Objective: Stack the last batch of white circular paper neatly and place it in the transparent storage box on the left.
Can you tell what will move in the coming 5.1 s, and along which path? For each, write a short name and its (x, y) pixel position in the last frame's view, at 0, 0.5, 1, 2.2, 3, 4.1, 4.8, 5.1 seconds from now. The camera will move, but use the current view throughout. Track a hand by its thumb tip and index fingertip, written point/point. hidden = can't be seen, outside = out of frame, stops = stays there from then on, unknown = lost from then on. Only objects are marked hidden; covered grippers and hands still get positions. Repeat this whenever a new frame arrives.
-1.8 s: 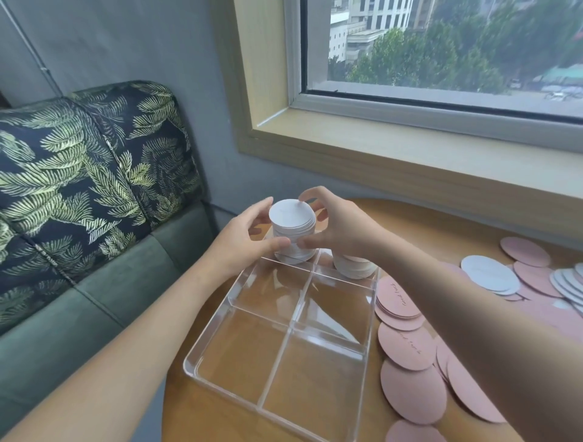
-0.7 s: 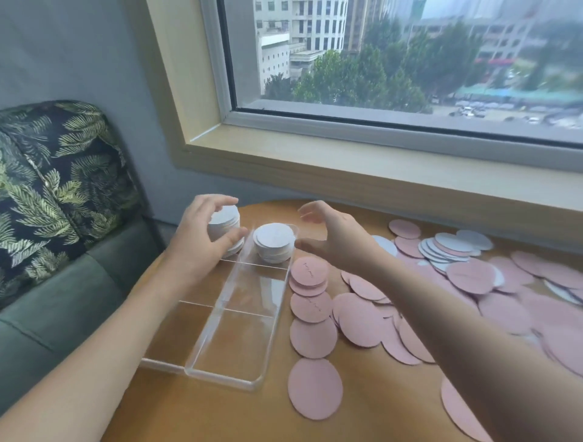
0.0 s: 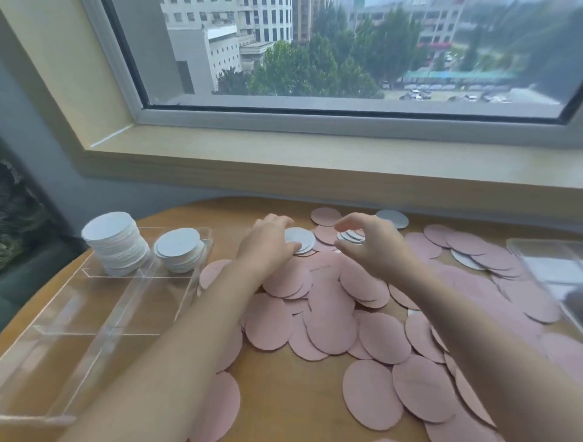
small stack of white paper circles: (299, 240) (301, 237) (292, 217) (300, 231) (315, 233) stops
white paper circle: (372, 224) (372, 224) (372, 224) (372, 224) (365, 232) (363, 229) (324, 232) hidden
left hand: (299, 240)/(292, 218) (310, 246)/(295, 217) (282, 216)/(293, 223) (295, 232)/(292, 216) (310, 236)/(306, 226) (310, 238)/(307, 229) (313, 238)/(302, 227) (311, 238)/(306, 219)
right hand: (337, 240)/(335, 229) (356, 232)/(355, 225) (309, 243)/(303, 231) (318, 216)/(311, 219) (354, 243)/(356, 232) (364, 237)/(365, 232) (345, 222)/(341, 222) (361, 228)/(354, 218)

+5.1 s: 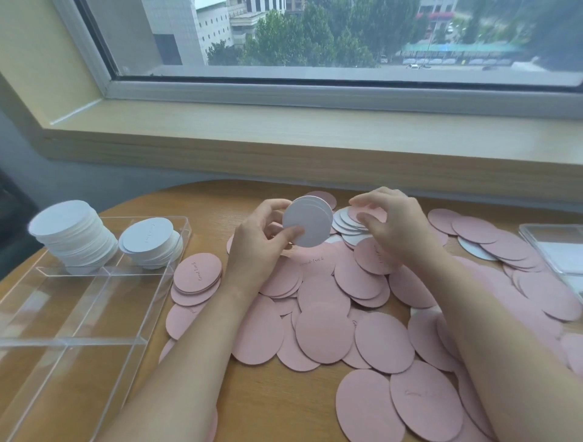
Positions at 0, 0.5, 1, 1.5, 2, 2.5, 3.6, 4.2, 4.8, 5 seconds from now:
white paper circle: (349, 217) (349, 217) (349, 217) (352, 217) (357, 209) (314, 225) hidden hidden hidden hidden
pink paper circle: (366, 214) (364, 220) hidden hidden hidden (416, 228) stops
left hand: (301, 228)/(294, 206) (303, 229)/(295, 215) (303, 230)/(296, 217) (303, 231)/(296, 217) (304, 233)/(296, 220) (308, 234)/(292, 214) (307, 233)/(300, 217) (306, 233)/(297, 220) (305, 233)/(295, 214) (304, 232)/(294, 214)
right hand: (358, 214)/(350, 204) (352, 227)/(352, 214) (352, 225)/(354, 218) (353, 224)/(362, 220) (372, 191)/(371, 200) (335, 213)/(323, 214) (358, 226)/(353, 214) (355, 202)/(354, 188) (350, 230)/(348, 213) (349, 226)/(350, 220)

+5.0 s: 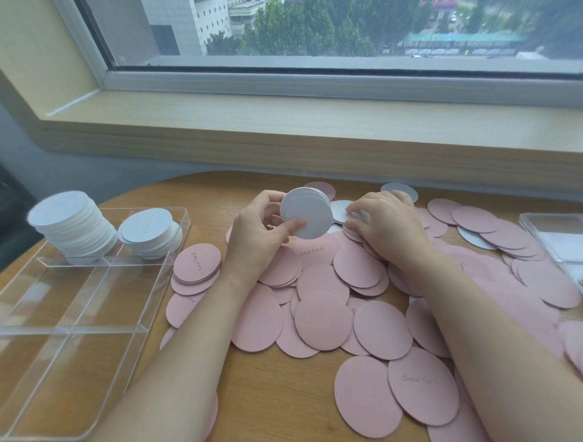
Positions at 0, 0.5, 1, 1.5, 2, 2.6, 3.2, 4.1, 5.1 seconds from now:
small stack of white paper circles: (306, 213) (308, 214) (308, 214) (306, 213) (308, 216) (306, 213) (309, 214) (298, 205) (298, 206)
white paper circle: (343, 211) (351, 194) hidden hidden hidden hidden hidden hidden hidden
white paper circle: hidden (347, 215) (347, 215) (348, 206) (337, 202) hidden hidden hidden hidden
white paper circle: (358, 226) (358, 226) (358, 226) (358, 226) (358, 226) (358, 224) (364, 215) hidden hidden
white paper circle: hidden hidden hidden hidden (335, 229) (335, 229) (335, 229) (335, 229) (329, 239)
right hand: (348, 216)/(349, 210) (373, 178)/(364, 183) (347, 204)/(335, 198) (353, 198)/(350, 209) (356, 187)/(346, 194) (353, 231)/(346, 211) (369, 203)/(363, 188) (341, 219)/(333, 219) (327, 250)/(329, 216)

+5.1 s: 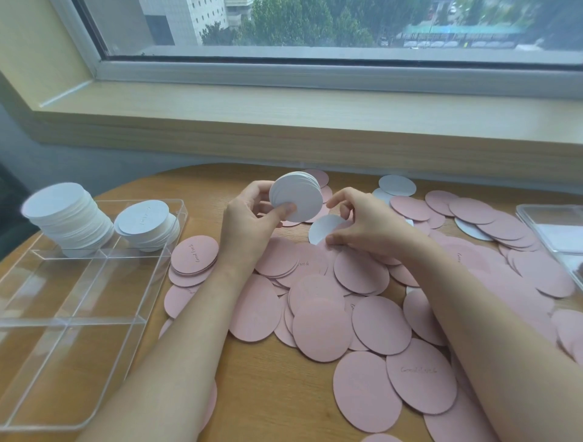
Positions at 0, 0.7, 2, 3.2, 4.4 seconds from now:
small stack of white paper circles: (296, 197) (304, 201) (310, 206) stops
white paper circle: (327, 231) (327, 194) hidden hidden hidden
white paper circle: (383, 196) hidden (387, 196) (333, 195) hidden
white paper circle: (397, 185) (397, 185) hidden hidden (392, 202)
left hand: (293, 205)/(286, 189) (301, 207)/(289, 190) (304, 216)/(300, 195) stops
right hand: (324, 242)/(326, 208) (340, 193)/(337, 188) (379, 199)/(391, 183) (339, 187)/(341, 182) (394, 205)/(390, 178)

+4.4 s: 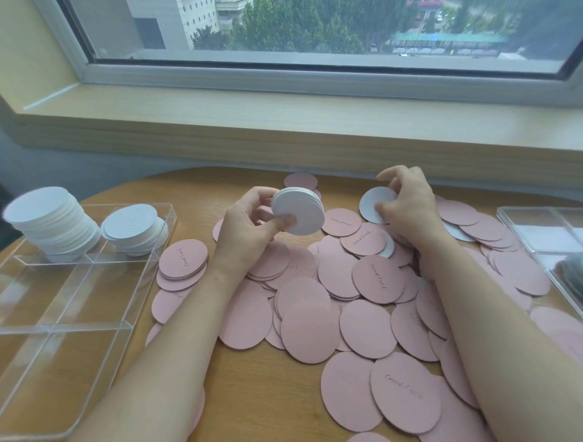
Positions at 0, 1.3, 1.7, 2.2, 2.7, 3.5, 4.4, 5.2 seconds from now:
small stack of white paper circles: (298, 211) (292, 206) (292, 207) (293, 207) (343, 219) (332, 216) stops
white paper circle: (387, 245) (387, 245) (385, 247) (380, 239) (379, 206) hidden hidden hidden
left hand: (295, 217)/(286, 198) (291, 215)/(278, 198) (291, 214)/(279, 199) (292, 217)/(281, 198) (339, 229)/(329, 210) (328, 227)/(323, 203) stops
right hand: (381, 207)/(376, 182) (367, 217)/(363, 213) (373, 258)/(385, 236) (385, 240)/(388, 220) (399, 207)/(399, 197) (449, 209)/(438, 209) (448, 232)/(459, 227) (449, 227)/(457, 229)

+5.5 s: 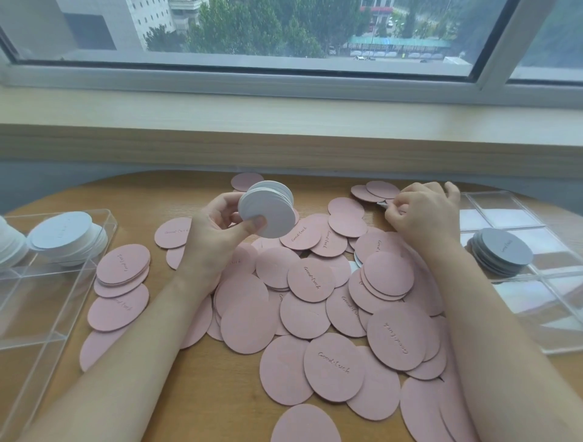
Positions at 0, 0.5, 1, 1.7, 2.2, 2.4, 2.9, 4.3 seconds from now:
small stack of white paper circles: (267, 210) (268, 211) (273, 215) (273, 214) (274, 217) (275, 217) (274, 216) (315, 236)
white paper circle: (386, 204) (329, 197) (299, 193) hidden hidden hidden hidden hidden
white paper circle: (353, 266) (353, 266) (353, 266) (350, 277) (348, 285) (345, 289) (336, 225) hidden
left hand: (263, 220)/(256, 198) (264, 221)/(257, 199) (269, 226)/(261, 201) (268, 225)/(262, 197) (269, 227)/(262, 197) (269, 226)/(263, 197) (269, 226)/(263, 197) (313, 248)/(303, 218)
right hand: (395, 201)/(395, 212) (354, 182)/(346, 184) (324, 190)/(317, 189) (350, 265)/(349, 262) (361, 277)/(352, 264) (361, 277)/(357, 268) (356, 224)/(362, 218) (410, 245)/(385, 244)

